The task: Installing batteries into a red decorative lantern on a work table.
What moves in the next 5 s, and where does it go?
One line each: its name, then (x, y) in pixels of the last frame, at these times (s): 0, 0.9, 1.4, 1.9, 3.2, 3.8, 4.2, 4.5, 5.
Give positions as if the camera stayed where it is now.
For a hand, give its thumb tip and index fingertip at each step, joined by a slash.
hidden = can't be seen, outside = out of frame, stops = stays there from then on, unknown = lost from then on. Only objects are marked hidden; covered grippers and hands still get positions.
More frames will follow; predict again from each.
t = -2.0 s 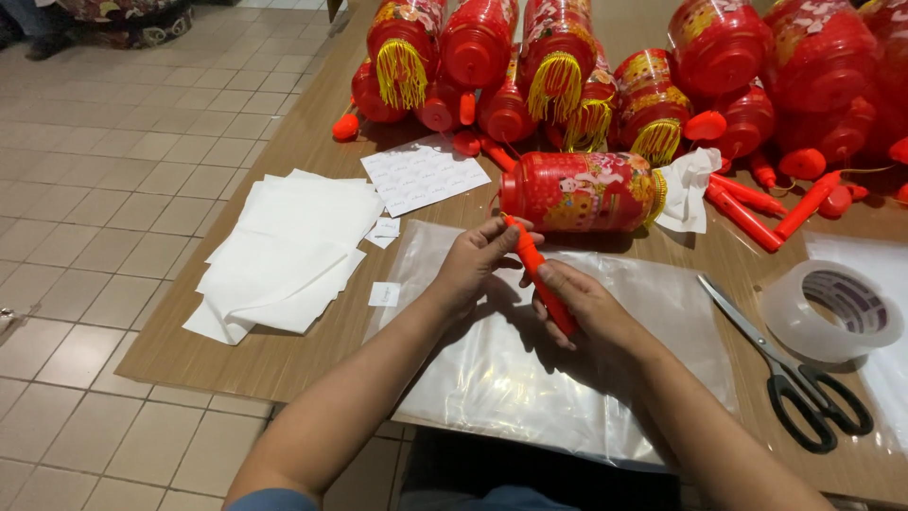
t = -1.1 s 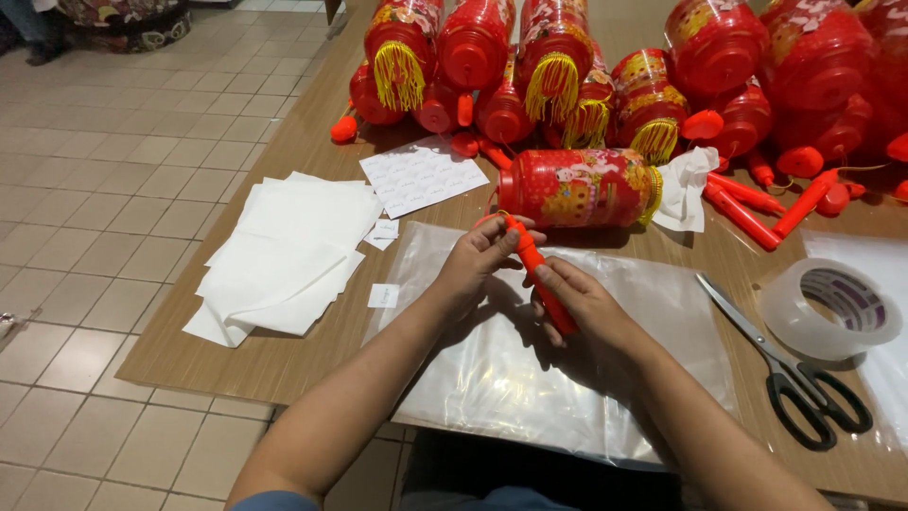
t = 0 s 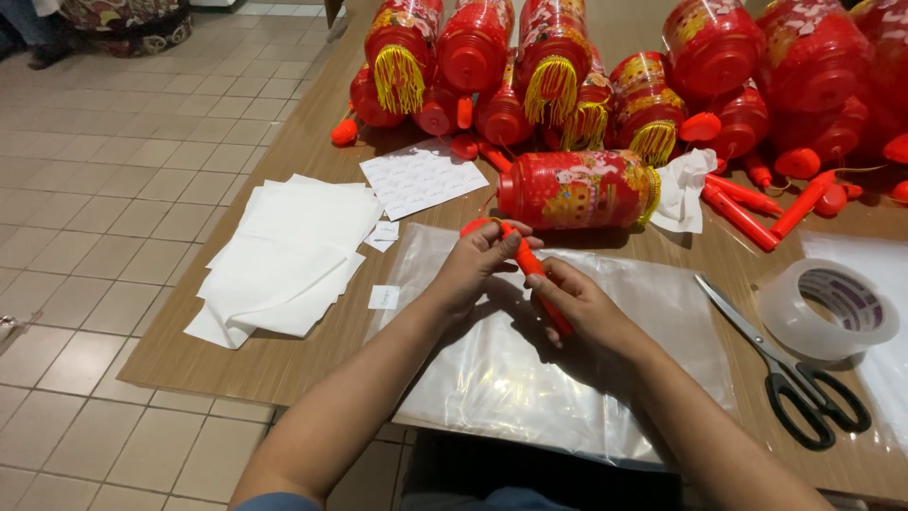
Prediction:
red tube handle: (543, 288) (562, 255) (560, 259) (569, 252) (578, 252) (583, 262) (586, 269) stops
small red handle cap with wire: (509, 233) (518, 298) (528, 293) stops
blue and white AA battery: hidden hidden hidden hidden (520, 257) (537, 271) (604, 220) (685, 202) (682, 227)
blue and white AA battery: hidden hidden hidden hidden (503, 271) (520, 261) (508, 243) (509, 239) (514, 240)
left hand: (526, 234)/(534, 230) (534, 281)/(519, 275) (537, 265)/(532, 247) (472, 198)/(473, 213) (521, 254)/(523, 253) (536, 272)/(544, 255) (519, 248)/(525, 237) stops
right hand: (530, 278)/(522, 285) (542, 265)/(553, 246) (552, 274)/(553, 249) (555, 264)/(562, 243) (571, 269)/(577, 239) (532, 287)/(536, 263) (606, 232)/(618, 230) (663, 214)/(694, 198) (666, 244)/(687, 225)

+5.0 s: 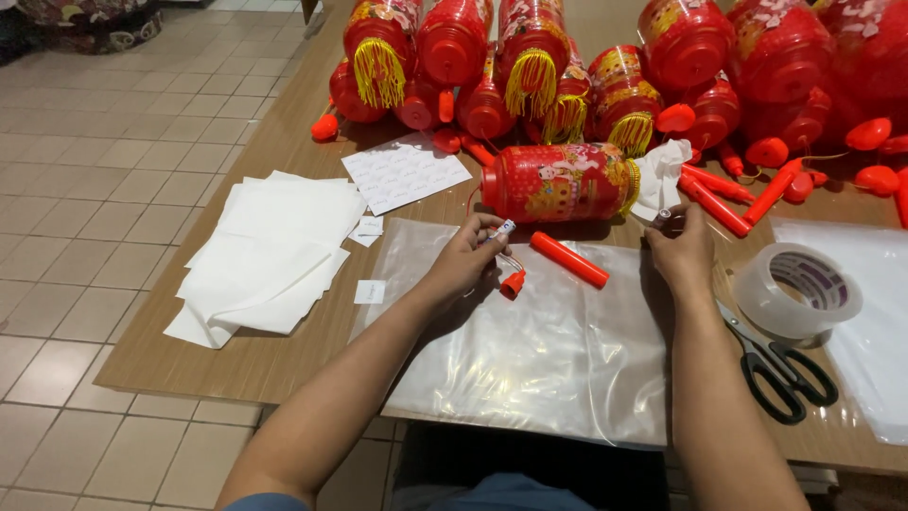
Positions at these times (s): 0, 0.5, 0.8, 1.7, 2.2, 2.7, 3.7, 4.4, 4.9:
red tube handle: (570, 260) (570, 260) (570, 260) (570, 260) (570, 260) (570, 260) (539, 255) stops
small red handle cap with wire: (512, 284) (512, 284) (513, 283) (514, 281) (513, 280) (515, 257) (491, 226) stops
blue and white AA battery: (501, 231) (518, 252) (538, 260) (679, 224) stops
left hand: (503, 240)/(508, 225) (533, 269)/(531, 248) (533, 285)/(528, 253) (526, 288)/(512, 285) (520, 293)/(509, 283) (516, 258)/(523, 255) (488, 217)/(487, 217) (499, 227)/(494, 227) (500, 227)/(494, 227)
right hand: (648, 234)/(667, 215) (591, 233)/(594, 219) (550, 266)/(546, 250) (680, 225)/(685, 210) (668, 235)/(682, 211) (663, 239)/(687, 210) (532, 277)/(537, 249) (534, 270)/(539, 240) (533, 265)/(537, 239)

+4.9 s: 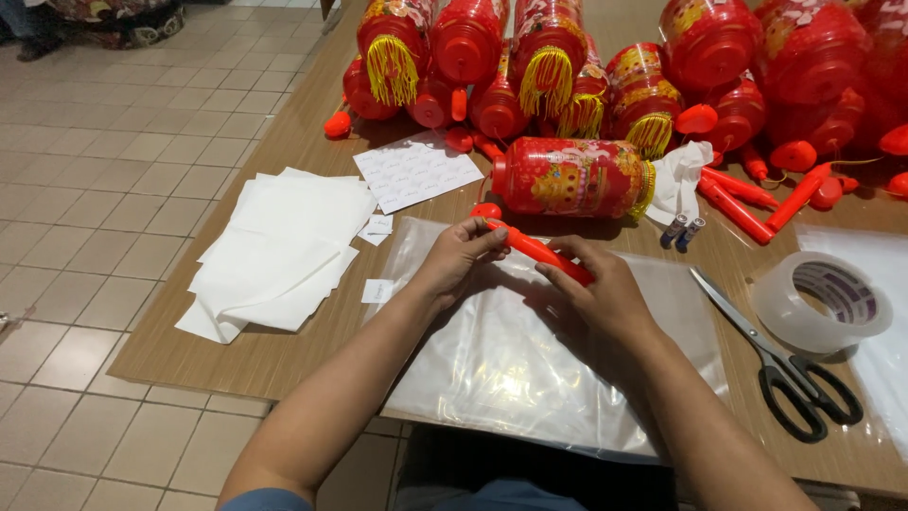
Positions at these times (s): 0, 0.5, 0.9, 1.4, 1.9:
left hand: (508, 230)/(503, 229) (510, 230)/(508, 219) (508, 228)/(507, 216) (505, 224)/(503, 210) (496, 224)/(498, 214)
right hand: (541, 269)/(546, 243) (539, 268)/(547, 253) (545, 258)/(543, 258) (542, 269)/(553, 250) (553, 257)/(558, 261)

